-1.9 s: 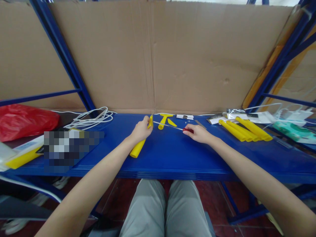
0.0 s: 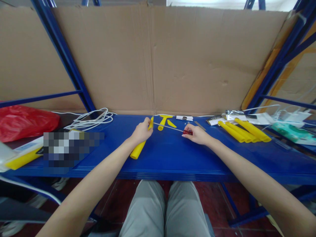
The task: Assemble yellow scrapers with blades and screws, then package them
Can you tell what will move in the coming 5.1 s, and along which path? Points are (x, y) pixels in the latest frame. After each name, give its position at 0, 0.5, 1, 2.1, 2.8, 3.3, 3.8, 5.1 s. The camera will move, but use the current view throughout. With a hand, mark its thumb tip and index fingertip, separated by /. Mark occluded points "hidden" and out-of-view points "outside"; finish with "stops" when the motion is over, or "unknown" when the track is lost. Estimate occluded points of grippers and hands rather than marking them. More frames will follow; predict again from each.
yellow scraper: (142, 141) (142, 141) (142, 142) (144, 140) (145, 138) (149, 135) stops
red-handled screwdriver: (175, 129) (176, 130) (176, 130) (177, 130) (186, 135) stops
black and white packaging card: (185, 117) (185, 117) (185, 117) (185, 117) (185, 117) (185, 117) (185, 117) (189, 105)
right hand: (183, 135)/(184, 133) (182, 135)/(183, 133) (183, 134)/(182, 133) (185, 134)/(185, 133) (196, 134)/(195, 135) (193, 130)/(191, 128) (187, 118)/(193, 115) (192, 113)/(194, 111)

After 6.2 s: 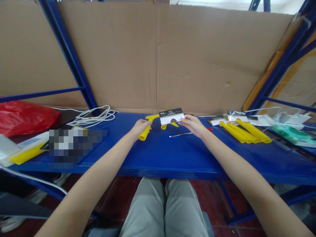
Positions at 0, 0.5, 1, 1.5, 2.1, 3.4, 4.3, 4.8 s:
yellow scraper: (147, 128) (143, 123) (142, 119) (156, 125) (173, 132) (177, 136) (179, 138) (204, 123)
black and white packaging card: (172, 116) (163, 122) (161, 123) (166, 115) (167, 117) (168, 119) (168, 119) (192, 106)
left hand: (151, 123)/(152, 123) (142, 118)/(145, 116) (149, 115)/(149, 115) unknown
right hand: (180, 119)/(180, 118) (174, 124)/(173, 121) (172, 124)/(173, 123) (175, 120)/(178, 120) (175, 120)/(178, 121) (170, 126)/(174, 121) (172, 133)/(165, 127) (195, 116)/(189, 112)

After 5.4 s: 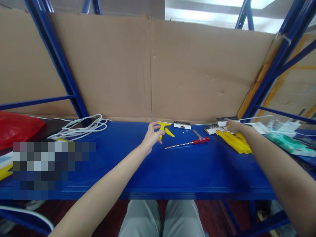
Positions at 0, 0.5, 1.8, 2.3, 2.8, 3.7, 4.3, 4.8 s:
red-handled screwdriver: (188, 144) (188, 144) (188, 144) (188, 146) (195, 148) (201, 146) stops
yellow scraper handle: (161, 130) (161, 130) (156, 138) (154, 139) (152, 147) (153, 143) stops
left hand: (165, 131)/(158, 122) (161, 131)/(156, 123) (157, 135)/(153, 138) (154, 142)/(156, 133) (158, 146)/(157, 138) (156, 142)/(161, 138) stops
right hand: (228, 129)/(224, 128) (228, 128)/(226, 127) (198, 130)/(194, 131) (193, 137)/(192, 139) (196, 139)/(198, 139) (199, 134)/(201, 134) (197, 136)/(198, 136) (196, 135)/(199, 137)

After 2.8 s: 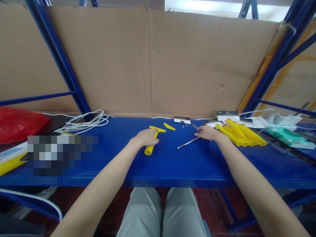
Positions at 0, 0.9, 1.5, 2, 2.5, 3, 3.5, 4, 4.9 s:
red-handled screwdriver: (193, 140) (199, 138) stops
metal scraper blade: (196, 128) (196, 128) (196, 128) (193, 127) (193, 127) (183, 123) (171, 129) (170, 131) (174, 135)
left hand: (158, 140)/(157, 132) (156, 136)/(161, 133) (155, 136)/(161, 133) (155, 136)/(161, 134) (154, 137)/(160, 134) (160, 137)/(163, 131) (161, 134)/(166, 128) (162, 135)/(168, 127) (165, 139)/(174, 136)
right hand: (195, 134)/(197, 133) (198, 129)/(200, 128) (196, 130)/(197, 131) (196, 130)/(199, 131) (196, 129)/(197, 129) (187, 125)/(187, 126) (172, 129)/(174, 131) stops

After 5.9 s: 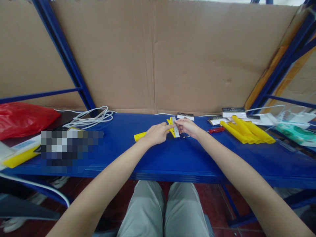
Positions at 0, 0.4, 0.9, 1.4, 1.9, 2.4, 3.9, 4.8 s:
metal scraper blade: (175, 127) (171, 123) (174, 126) (174, 129) (170, 133) (171, 133) (172, 135) (173, 136)
yellow clamp plate: (171, 122) (171, 122) (171, 122) (171, 122) (171, 122) (171, 122) (170, 123) (169, 129)
left hand: (168, 131)/(174, 124) (165, 128)/(170, 122) (166, 130)/(172, 125) (166, 132)/(172, 128) (163, 135)/(169, 132) (163, 134)/(169, 133) (164, 135)/(170, 131) (164, 135)/(167, 126)
right hand: (174, 123)/(175, 124) (172, 129)/(174, 130) (173, 128)/(174, 129) (171, 130)/(174, 131) (197, 121)/(196, 123) (195, 121)/(194, 123) (177, 125)/(177, 125) (170, 126)/(174, 126)

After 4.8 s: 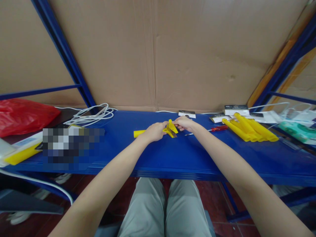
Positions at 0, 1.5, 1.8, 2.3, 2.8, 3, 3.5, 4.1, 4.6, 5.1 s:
yellow clamp plate: (173, 126) (172, 131) (173, 130) (172, 118) (171, 120) (170, 122) (174, 129) (176, 132) stops
small silver screw: (188, 121) (188, 121) (188, 121) (188, 121) (188, 121) (188, 121) (188, 121) (188, 121) (188, 124) (178, 123)
left hand: (165, 132)/(169, 123) (166, 132)/(170, 132) (166, 131)/(171, 131) (165, 123)/(170, 121) (165, 125)/(170, 119) (165, 126)/(171, 120) (170, 132)/(173, 128) (171, 134)/(176, 130) stops
right hand: (171, 123)/(175, 124) (173, 127)/(172, 127) (172, 124)/(172, 124) (172, 118)/(172, 119) (170, 121)/(172, 121) (169, 124)/(171, 123) (193, 118)/(190, 119) (192, 121)/(186, 121) (190, 125)/(187, 126) (179, 124)/(179, 126)

